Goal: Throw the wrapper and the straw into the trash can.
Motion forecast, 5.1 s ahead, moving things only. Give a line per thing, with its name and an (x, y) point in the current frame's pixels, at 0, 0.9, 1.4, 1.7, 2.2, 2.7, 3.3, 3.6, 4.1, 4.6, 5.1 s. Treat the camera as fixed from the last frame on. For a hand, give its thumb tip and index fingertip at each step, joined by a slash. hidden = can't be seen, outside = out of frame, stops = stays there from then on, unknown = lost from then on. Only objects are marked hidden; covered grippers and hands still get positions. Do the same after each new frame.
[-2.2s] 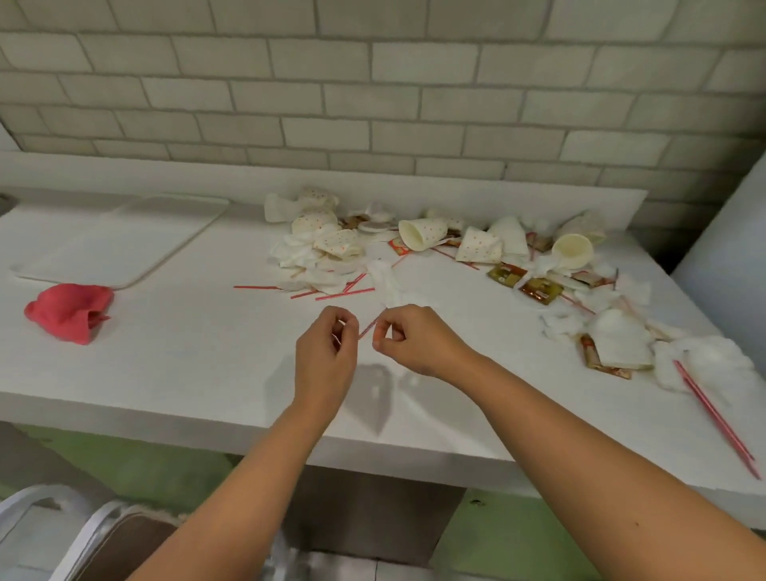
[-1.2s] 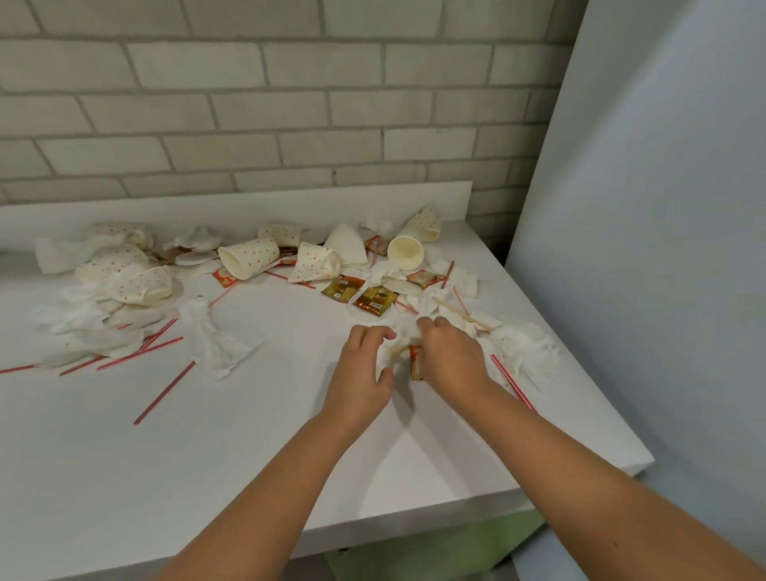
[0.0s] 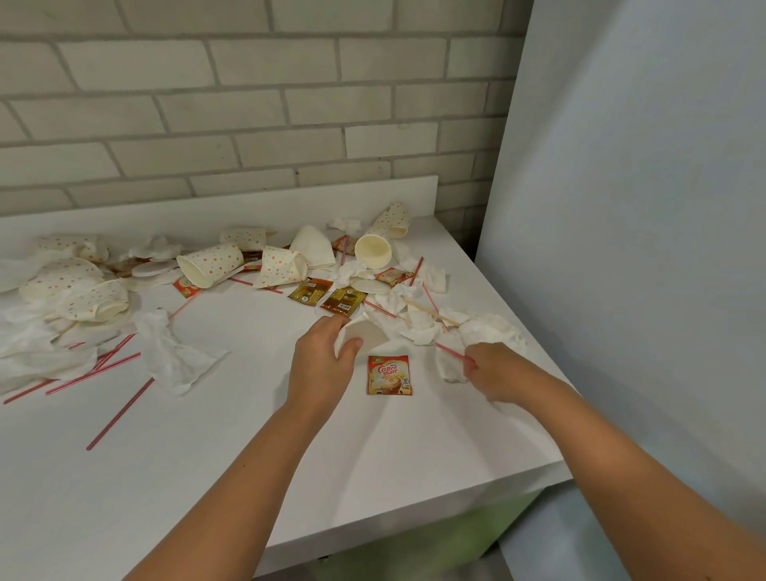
flattened white paper cup: (363, 337) (258, 360) (103, 411) (10, 447) outside outside outside hidden hidden hidden hidden
orange creamer wrapper: (389, 375) (385, 380) (363, 374) (236, 406) outside hidden hidden hidden hidden hidden hidden
pair of red straws: (458, 356) (378, 316) (366, 347) (238, 363) outside outside outside stops
small crumpled white napkin: (450, 359) (382, 379) (378, 396) (257, 422) outside outside hidden hidden hidden hidden hidden
soft white napkin: (493, 332) (493, 332) (493, 332) (493, 332) (493, 332) (493, 332) (493, 332) (493, 332) (493, 332) (493, 332) (479, 325)
left hand: (357, 330)/(345, 307) (257, 354)/(253, 349) (118, 400)/(119, 393) (34, 422)/(40, 420) outside outside outside outside (63, 451)/(77, 439) (322, 375)/(322, 358) (396, 351)/(395, 336)
right hand: (475, 363)/(468, 374) (373, 340)/(385, 344) (346, 385)/(373, 359) (214, 413)/(233, 370) outside outside outside outside (87, 455)/(93, 460) (377, 344)/(375, 320) (485, 346)/(484, 301)

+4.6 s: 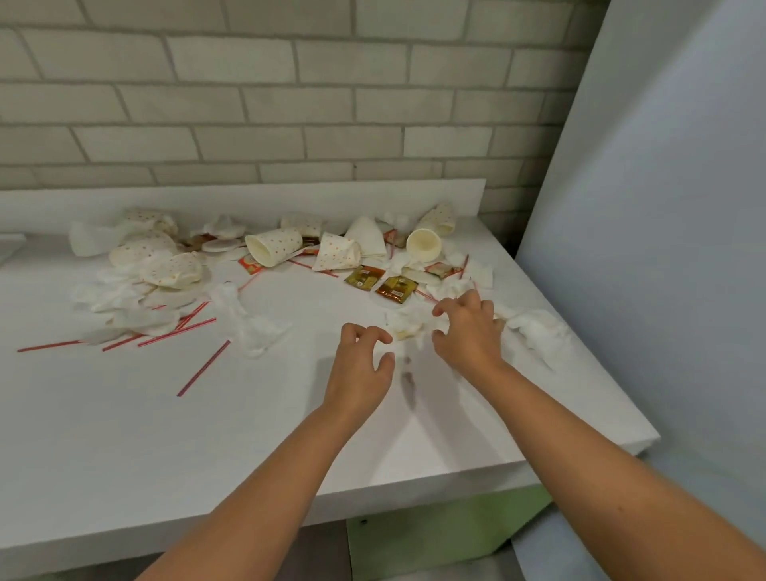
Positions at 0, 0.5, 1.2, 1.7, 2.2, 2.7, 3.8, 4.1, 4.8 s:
soft white napkin: (541, 333) (528, 319) (464, 313) (425, 315) (422, 319) (392, 325) outside outside outside
thin pale stirrer straws: (484, 314) (484, 314) (483, 313) (483, 312) (481, 296) (477, 295) outside outside hidden
left hand: (391, 348)/(391, 334) (455, 334)/(454, 321) (459, 319)/(469, 296) (422, 315)/(434, 310) (423, 324)/(436, 318) (397, 328)/(405, 316) outside outside outside
right hand: (439, 326)/(435, 305) (533, 340)/(532, 298) (480, 301)/(476, 304) (495, 311)/(493, 304) (495, 317)/(493, 315) (496, 324)/(495, 323) outside outside outside

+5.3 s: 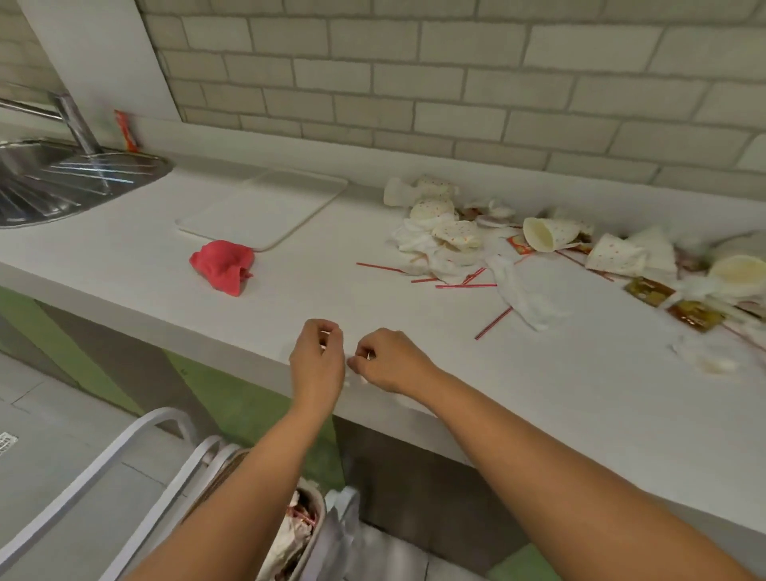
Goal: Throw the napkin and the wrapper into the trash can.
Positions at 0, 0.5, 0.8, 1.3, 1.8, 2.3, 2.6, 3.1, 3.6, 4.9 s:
small stained napkin: (709, 355) (709, 355) (699, 347) (683, 335) (668, 324) (673, 318) (672, 309) (700, 296) (646, 290) (628, 290)
large white napkin: hidden (763, 331) (763, 331) (763, 331) (758, 322) (752, 312) (754, 294) (751, 325) (664, 337) (637, 306)
crumpled white napkin: outside outside outside outside outside outside outside outside outside (756, 362)
left hand: (332, 328)/(336, 327) (543, 313)/(554, 311) (627, 321)/(637, 318) (701, 310)/(671, 311) (695, 315)/(669, 312) (699, 317)/(684, 312) (698, 307)/(686, 305) (752, 252)/(744, 281) (690, 316)/(677, 293) (651, 258)/(645, 278)
right hand: (346, 359)/(355, 374) (603, 316)/(602, 306) (683, 353)/(673, 322) (686, 329)/(686, 315) (732, 329)/(739, 329) outside outside (746, 288)/outside (731, 317)/(734, 289) (750, 358)/(748, 354)

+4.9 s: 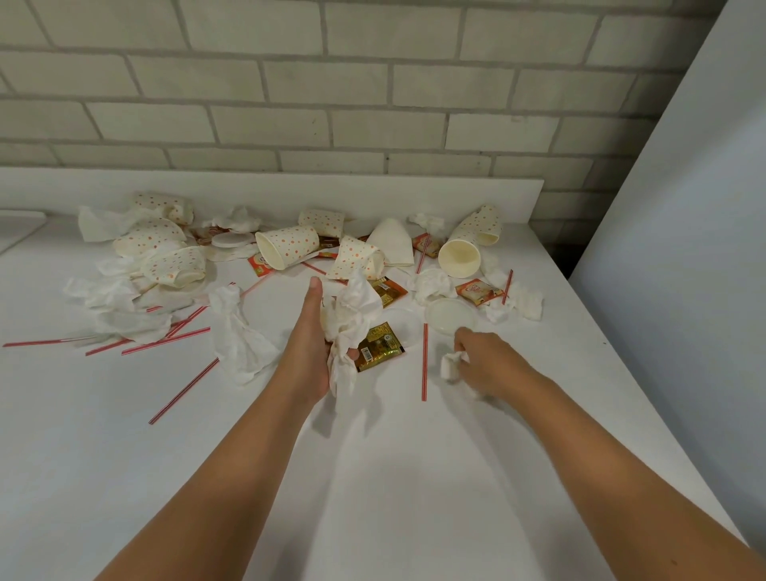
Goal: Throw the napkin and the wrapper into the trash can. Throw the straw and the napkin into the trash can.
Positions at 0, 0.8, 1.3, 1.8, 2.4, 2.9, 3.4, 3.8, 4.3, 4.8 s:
large white napkin: (352, 326) (270, 340) (9, 462) outside outside stops
crumpled white napkin: (455, 365) (419, 380) outside outside outside hidden hidden hidden hidden hidden
red straw: (425, 362) (396, 336) outside outside hidden hidden hidden hidden hidden hidden
long white napkin: (241, 335) (241, 335) (241, 335) (241, 335) (241, 335) (241, 335) (241, 335) (266, 341) (282, 335) (272, 358)
red straw: (184, 391) (184, 391) (184, 391) (184, 391) (184, 391) (184, 391) (184, 391) (212, 365) (227, 331) (229, 327)
red straw: (166, 340) (166, 340) (166, 340) (166, 340) (166, 340) (166, 340) (166, 340) (166, 340) (174, 338) (226, 326)
left hand: (324, 279)/(351, 294) (221, 294)/(267, 304) outside outside outside outside (121, 405)/(131, 396) (190, 376)/(184, 354) (198, 333)/(201, 323) (191, 344)/(196, 332)
right hand: (458, 358)/(457, 353) (419, 353)/(430, 351) (5, 469)/(14, 487) outside outside outside (221, 371)/(218, 327) (256, 364)/(270, 359) (261, 364)/(261, 334) (273, 401)/(272, 372)

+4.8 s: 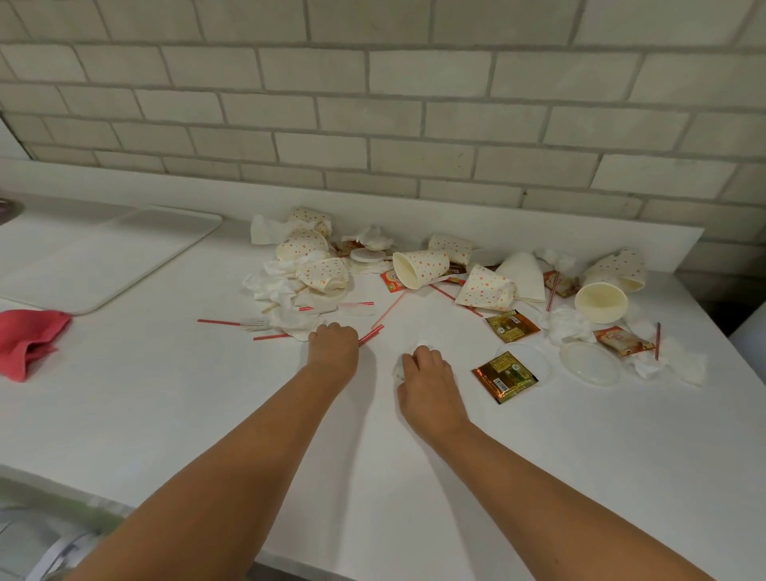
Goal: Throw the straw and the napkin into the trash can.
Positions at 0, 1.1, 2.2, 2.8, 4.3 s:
long white napkin: (401, 371) hidden (333, 407) outside hidden
red straw: (370, 335) (324, 363) outside outside hidden
red straw: (367, 334) (322, 367) outside outside hidden
thin pale orange straw: (389, 308) (389, 305) (292, 356) outside hidden
left hand: (339, 345)/(341, 335) (292, 394)/(306, 383) (11, 490)/(4, 529) outside (326, 382)/(338, 380)
right hand: (405, 413)/(406, 385) (397, 340)/(372, 312) (307, 390)/(310, 388) outside (403, 385)/(405, 381)

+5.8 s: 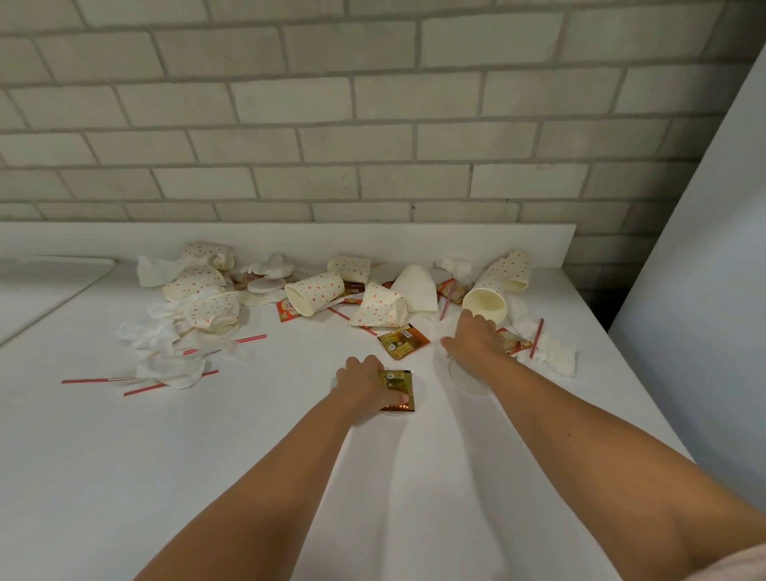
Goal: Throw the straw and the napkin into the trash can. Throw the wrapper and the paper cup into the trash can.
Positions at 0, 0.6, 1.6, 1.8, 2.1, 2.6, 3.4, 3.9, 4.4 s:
gold foil wrapper: (395, 391) (386, 394) (281, 431) (172, 456) outside outside hidden hidden hidden
clear plastic lid: (390, 405) (397, 398) (293, 418) (183, 439) outside outside hidden hidden hidden
wadded white napkin: (451, 327) (460, 370) (306, 371) (157, 409) outside outside hidden hidden hidden
translucent plastic lid: (470, 375) (473, 385) (344, 398) (232, 432) outside outside hidden hidden hidden
left hand: (407, 394)/(378, 365) (403, 394)/(370, 368) (268, 422)/(274, 407) (155, 441)/(164, 424) outside outside outside (201, 427)/(211, 412) (325, 379)/(328, 364)
right hand: (445, 335)/(464, 317) (465, 386)/(462, 357) (326, 382)/(328, 342) (209, 417)/(214, 361) outside outside outside (261, 414)/(265, 400) (389, 358)/(396, 334)

